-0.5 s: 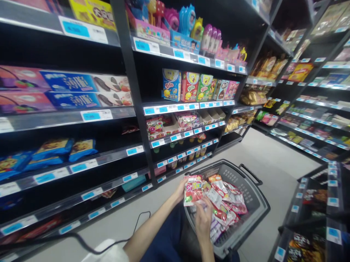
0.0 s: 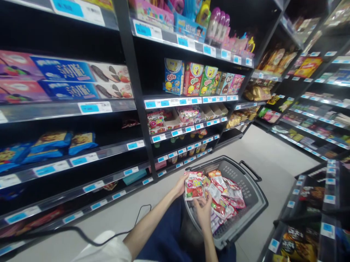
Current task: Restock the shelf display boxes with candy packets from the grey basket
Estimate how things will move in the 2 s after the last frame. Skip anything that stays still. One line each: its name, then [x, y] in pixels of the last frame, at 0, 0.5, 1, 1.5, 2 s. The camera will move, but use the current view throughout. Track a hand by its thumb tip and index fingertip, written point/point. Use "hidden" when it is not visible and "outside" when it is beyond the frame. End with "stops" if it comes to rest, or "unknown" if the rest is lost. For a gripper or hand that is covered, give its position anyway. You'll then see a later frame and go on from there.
red and white candy packet: [194, 186] [193, 186] [193, 185] [193, 185] [185, 182]
left hand: [190, 173]/[193, 176] [189, 173]/[191, 175] [188, 172]/[190, 175] [188, 172]/[191, 175] [183, 171]/[186, 174]
right hand: [196, 198]/[206, 190] [196, 200]/[204, 195] [196, 199]/[204, 196] [196, 200]/[202, 198] [194, 202]/[197, 198]

